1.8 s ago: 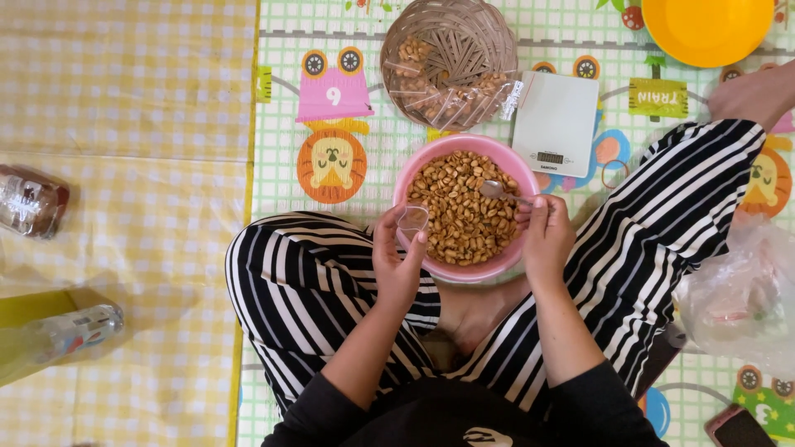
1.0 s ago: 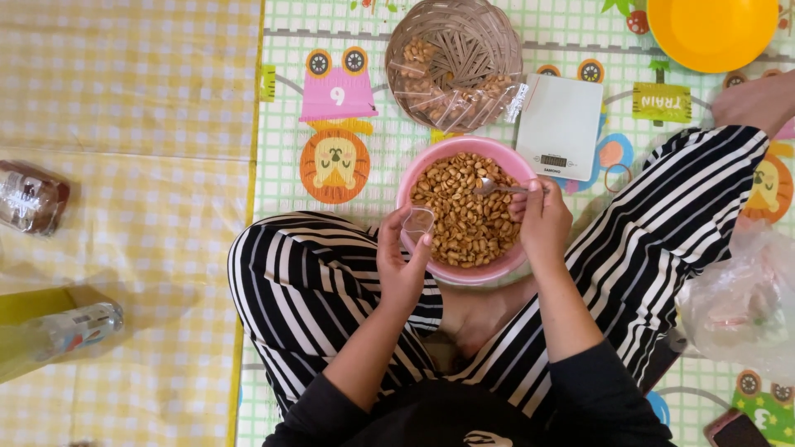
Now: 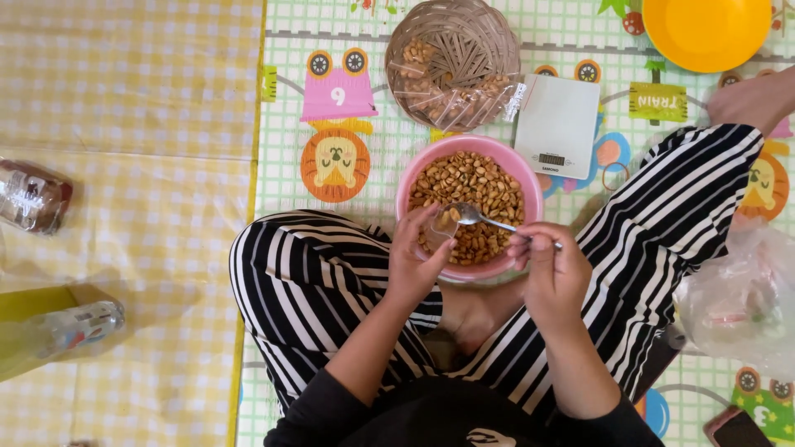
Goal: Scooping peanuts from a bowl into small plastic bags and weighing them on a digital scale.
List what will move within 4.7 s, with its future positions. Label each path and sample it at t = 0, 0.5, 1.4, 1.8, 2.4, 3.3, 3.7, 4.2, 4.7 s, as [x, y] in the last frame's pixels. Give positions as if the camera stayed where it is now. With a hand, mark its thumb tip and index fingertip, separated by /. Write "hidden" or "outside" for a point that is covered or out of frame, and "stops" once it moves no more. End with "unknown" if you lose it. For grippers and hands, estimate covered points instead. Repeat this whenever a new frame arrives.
metal spoon: [499, 225] [533, 188] [501, 188] [509, 195] [490, 192] [510, 191] [507, 192] [517, 204] [486, 235]
right hand: [538, 230]/[517, 229] [584, 189]/[562, 191] [534, 186]/[520, 188] [542, 186]/[528, 194] [489, 193]/[496, 197] [543, 193]/[531, 191] [543, 193]/[531, 190] [573, 202]/[551, 201] [520, 258]/[505, 249]

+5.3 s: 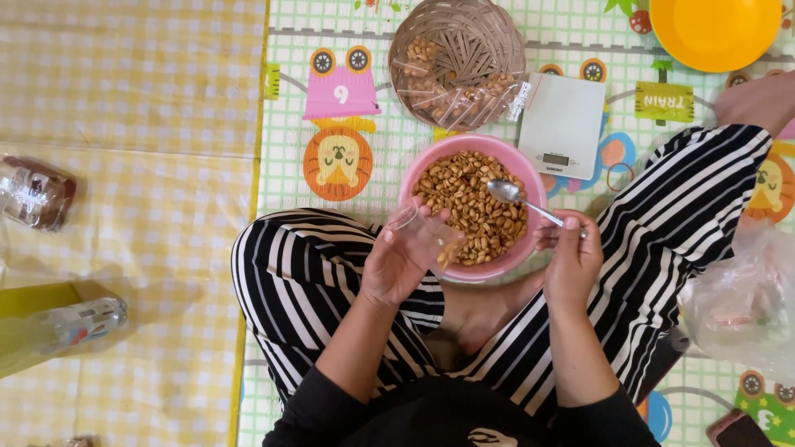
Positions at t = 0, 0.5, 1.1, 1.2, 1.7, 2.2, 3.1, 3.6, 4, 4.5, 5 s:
metal spoon: [533, 206] [516, 208] [495, 196] [494, 194] [498, 192] [495, 190] [515, 196] [498, 195] [506, 199] [521, 205] [511, 207]
small clear plastic bag: [426, 236] [427, 227] [436, 233] [437, 233] [437, 233] [438, 234] [440, 234] [441, 234] [437, 232] [442, 228] [436, 223]
left hand: [393, 230]/[418, 194] [436, 238]/[425, 206] [450, 244]/[436, 210] [449, 245]/[435, 209] [451, 245]/[435, 210] [451, 245]/[437, 209] [452, 246]/[437, 210] [455, 248]/[439, 211] [448, 244]/[434, 209] [453, 244]/[441, 206] [450, 235]/[432, 198]
right hand: [573, 217]/[558, 211] [537, 211]/[533, 209] [505, 206]/[504, 201] [500, 205]/[498, 201] [511, 201]/[505, 198] [514, 195]/[506, 193] [543, 195]/[533, 196] [513, 197]/[508, 196] [540, 201]/[529, 195] [567, 214]/[554, 202] [562, 222]/[546, 212]

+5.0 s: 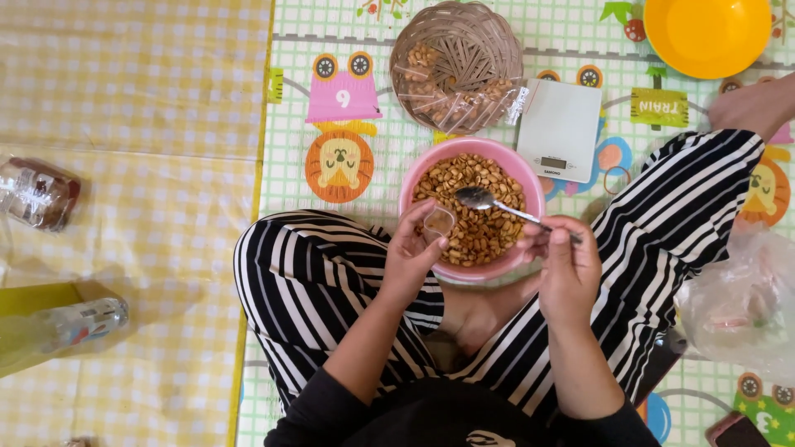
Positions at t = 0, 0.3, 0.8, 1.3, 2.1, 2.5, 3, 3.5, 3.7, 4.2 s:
metal spoon: [512, 211] [505, 205] [480, 203] [475, 204] [486, 206] [475, 206] [494, 206] [517, 221] [489, 232] [506, 202]
small clear plastic bag: [437, 226] [426, 224] [428, 227] [430, 228] [431, 228] [432, 229] [424, 231] [438, 231] [437, 228] [421, 220]
left hand: [451, 239]/[434, 201] [440, 237]/[421, 201] [441, 240]/[422, 204] [444, 244]/[424, 207] [445, 243]/[425, 206] [447, 243]/[426, 206] [405, 234]/[425, 200] [450, 247]/[442, 208] [449, 243]/[438, 201] [434, 232]/[418, 195]
right hand: [562, 226]/[546, 216] [544, 204]/[532, 203] [496, 205]/[492, 205] [490, 210]/[486, 206] [506, 209]/[498, 208] [484, 217]/[482, 213] [531, 210]/[518, 206] [567, 233]/[551, 224] [529, 255]/[514, 251] [539, 203]/[529, 201]

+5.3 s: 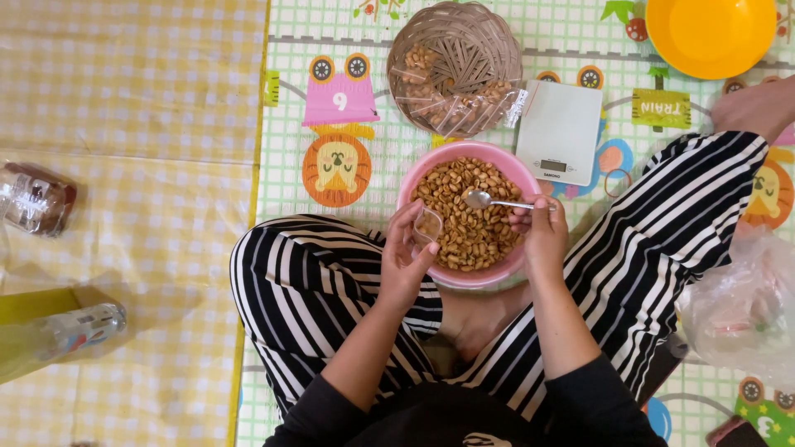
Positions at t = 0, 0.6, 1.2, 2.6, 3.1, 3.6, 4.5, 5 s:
metal spoon: [504, 202] [485, 205] [493, 201] [520, 211] [505, 218] [491, 213] stops
small clear plastic bag: [426, 228] [426, 231] [428, 230] [432, 230] [432, 227] [415, 225] stops
left hand: [441, 242]/[422, 205] [442, 243]/[423, 204] [443, 243]/[425, 206] [450, 243]/[432, 205] [448, 241]/[429, 202] [407, 230]/[412, 201] [398, 227]/[406, 196] [397, 227]/[406, 196]
right hand: [546, 199]/[531, 199] [504, 198]/[495, 200] [520, 201]/[506, 199] [567, 214]/[550, 206] [551, 238]/[533, 229] [515, 216]/[505, 213] [522, 213]/[508, 210] [527, 211]/[514, 208]

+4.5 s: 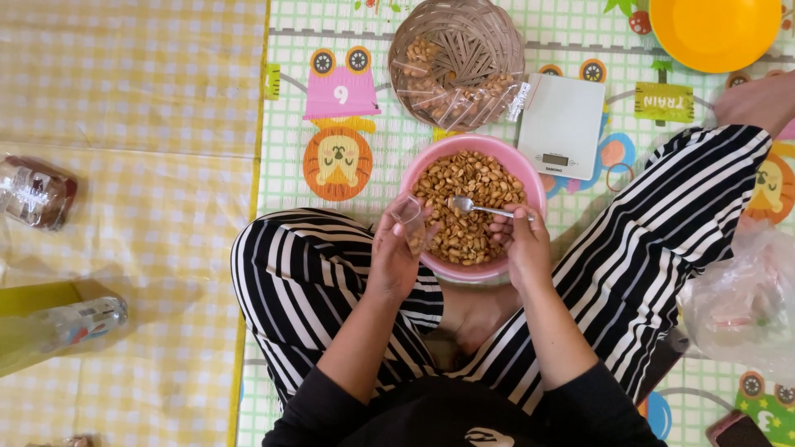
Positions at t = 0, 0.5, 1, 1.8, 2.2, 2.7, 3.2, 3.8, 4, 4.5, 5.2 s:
metal spoon: [488, 210] [491, 209] [512, 209] [502, 208] [477, 207] [486, 211] [494, 207] [487, 232] [504, 223] [517, 224] [491, 224]
small clear plastic bag: [411, 221] [411, 220] [443, 226] [407, 224] [408, 224] [409, 224] [422, 225] [436, 232] [435, 230] [412, 238] [418, 228]
left hand: [399, 223]/[407, 192] [398, 223]/[407, 192] [449, 243]/[443, 207] [380, 216]/[403, 193] [387, 217]/[404, 194] [389, 219]/[406, 196] [404, 225]/[423, 196] [428, 239]/[441, 207] [421, 237]/[440, 207] [373, 229]/[408, 203] [394, 225]/[420, 197]
right hand: [523, 210]/[509, 207] [527, 208]/[515, 205] [564, 215]/[545, 208] [539, 211]/[524, 207] [503, 211]/[491, 209] [516, 211]/[502, 208] [534, 209]/[520, 204] [540, 249]/[519, 246] [564, 246]/[541, 238] [553, 216]/[541, 217] [515, 222]/[502, 222]

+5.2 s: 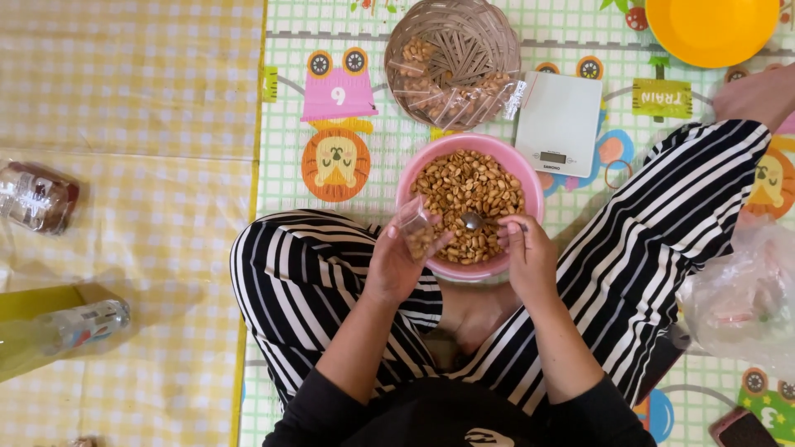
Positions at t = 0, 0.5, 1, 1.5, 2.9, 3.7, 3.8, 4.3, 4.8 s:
metal spoon: [491, 222] [498, 221] [495, 225] [496, 222] [527, 219] [525, 223] [522, 225] [510, 226] [499, 226]
small clear plastic bag: [417, 227] [415, 226] [415, 224] [415, 224] [440, 230] [422, 243] [423, 243] [429, 235] [457, 249]
left hand: [393, 224]/[419, 196] [399, 223]/[416, 197] [403, 226]/[418, 197] [403, 225]/[415, 196] [445, 245]/[440, 209] [380, 237]/[425, 216] [385, 240]/[428, 216] [400, 233]/[436, 198] [446, 256]/[463, 212]
right hand: [515, 220]/[502, 221] [528, 215]/[513, 215] [530, 213]/[516, 215] [529, 213]/[515, 213] [580, 224]/[560, 217] [566, 214]/[547, 215] [557, 214]/[540, 214] [550, 225]/[550, 221] [504, 233]/[506, 217]

